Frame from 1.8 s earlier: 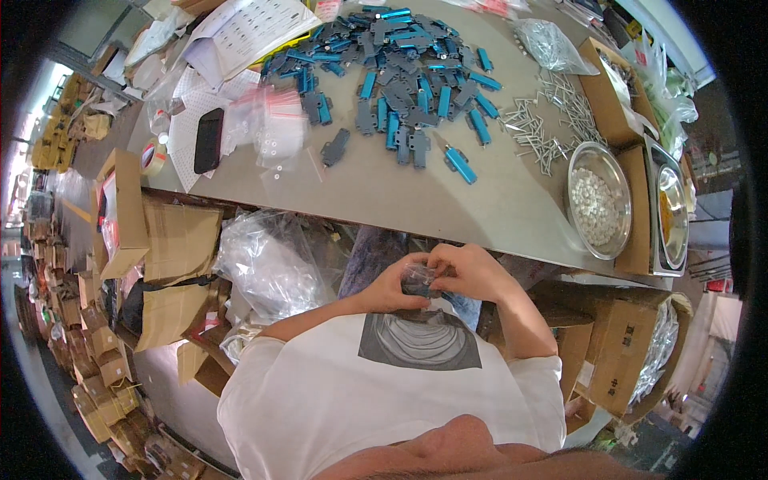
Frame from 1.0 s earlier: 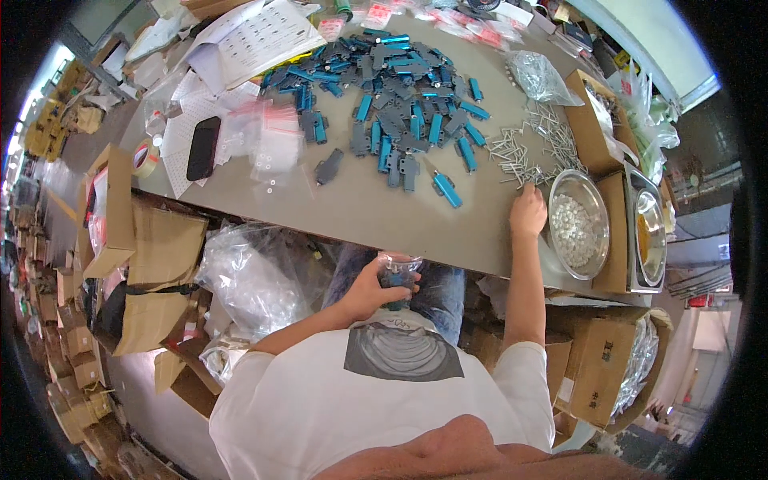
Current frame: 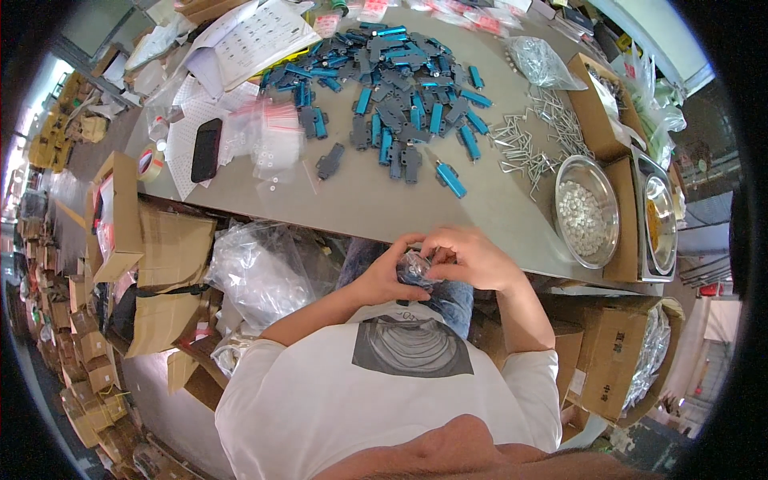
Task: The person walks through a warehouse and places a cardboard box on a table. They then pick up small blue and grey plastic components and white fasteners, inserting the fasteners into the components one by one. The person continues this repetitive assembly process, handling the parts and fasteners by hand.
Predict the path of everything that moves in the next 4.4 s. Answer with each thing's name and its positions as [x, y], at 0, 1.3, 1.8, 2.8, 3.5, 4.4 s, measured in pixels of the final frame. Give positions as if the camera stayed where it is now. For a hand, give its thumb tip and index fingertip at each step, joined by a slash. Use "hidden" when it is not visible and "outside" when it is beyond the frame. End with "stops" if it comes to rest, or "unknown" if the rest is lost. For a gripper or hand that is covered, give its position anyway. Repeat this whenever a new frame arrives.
small clear zip bag of parts: [414, 270] [434, 272] [449, 275] hidden hidden hidden
small clear zip bag: [287, 184] [287, 184] [287, 184] [406, 264] [397, 265] [392, 260]
left hand: [425, 293]/[427, 236] [427, 261]/[428, 255] [429, 259]/[427, 249] [373, 249]/[369, 245] [402, 260]/[398, 253] [398, 263]/[392, 254]
right hand: [434, 273]/[428, 263] [440, 264]/[445, 256] [472, 281]/[481, 277] [444, 290]/[447, 273] [423, 278]/[424, 261] [412, 278]/[410, 258]

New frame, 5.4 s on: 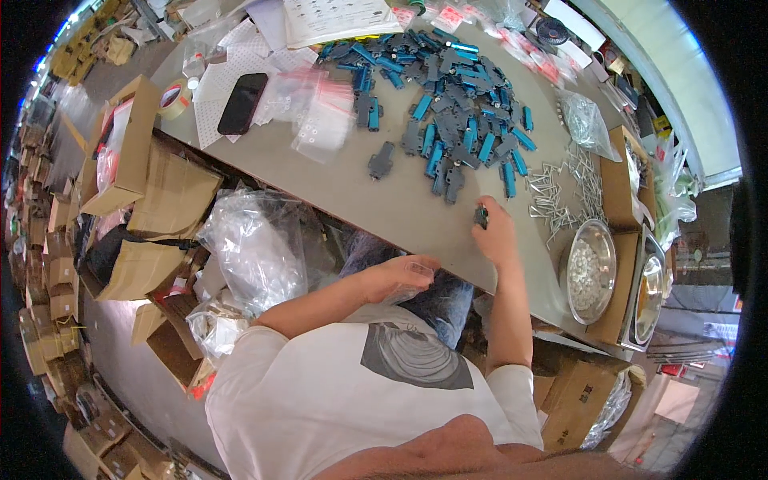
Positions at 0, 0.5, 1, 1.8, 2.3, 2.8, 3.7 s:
small clear zip bag: [413, 280] [417, 285] [407, 281] [412, 289] [416, 290] [420, 288] [415, 319]
blue and grey plastic component: [481, 217] [424, 276] [406, 284] [407, 293] [410, 295] [418, 295] hidden
blue and grey plastic component: [454, 185] [454, 185] [456, 182] [437, 248] [446, 254] [447, 256] [413, 304]
left hand: [427, 279]/[438, 267] [420, 261]/[435, 268] [415, 253]/[434, 258] [433, 263]/[440, 259] [437, 262]/[445, 266] [430, 246]/[447, 270] [421, 309]/[435, 306]
right hand: [476, 226]/[479, 200] [433, 255]/[423, 251] [452, 194]/[457, 176] [448, 238]/[450, 216] [450, 262]/[447, 235] [452, 253]/[456, 240] [424, 297]/[425, 286]

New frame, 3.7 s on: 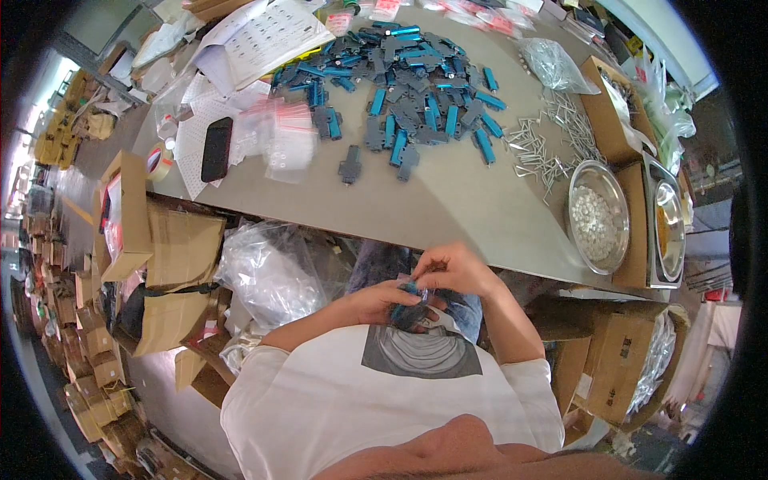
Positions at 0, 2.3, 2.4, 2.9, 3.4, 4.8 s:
small clear zip bag: [410, 310] [421, 303] [424, 302] [424, 283] stops
blue and grey plastic component: [408, 162] [424, 304] hidden hidden hidden hidden
metal hex key: [524, 173] [524, 173] [524, 173] [511, 183] [439, 253] hidden
left hand: [419, 298]/[438, 292] [426, 269]/[450, 285] [428, 287]/[450, 290] [432, 288]/[445, 259] [420, 244]/[449, 264] [440, 296]/[448, 244]
right hand: [423, 286]/[421, 275] [441, 291]/[441, 288] [455, 268]/[453, 265] [519, 186]/[519, 185] [442, 245]/[440, 239] [443, 278]/[444, 266]

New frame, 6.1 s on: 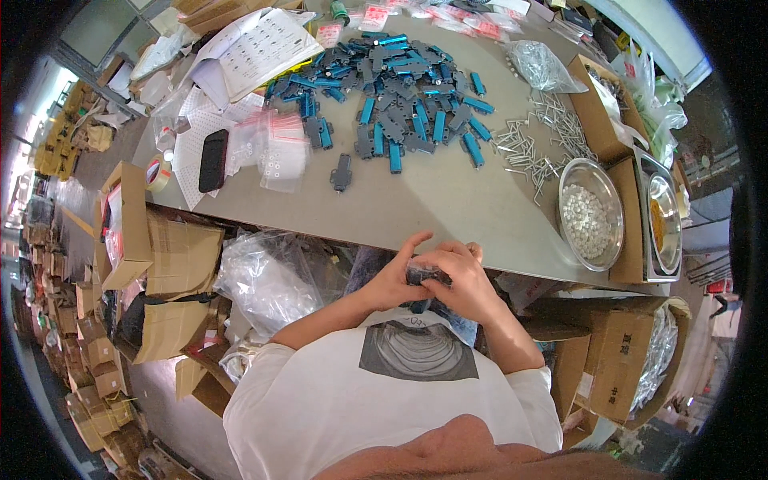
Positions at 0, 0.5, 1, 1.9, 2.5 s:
small clear zip bag: [424, 282] [427, 278] [432, 273] [439, 295] [570, 348]
left hand: [432, 293]/[431, 234] [433, 295]/[429, 230] [420, 260]/[425, 254] [431, 283]/[430, 281] [354, 190]/[342, 167]
right hand: [431, 282]/[422, 260] [435, 280]/[433, 270] [443, 272]/[453, 269] [458, 304]/[465, 297] [573, 350]/[576, 357]

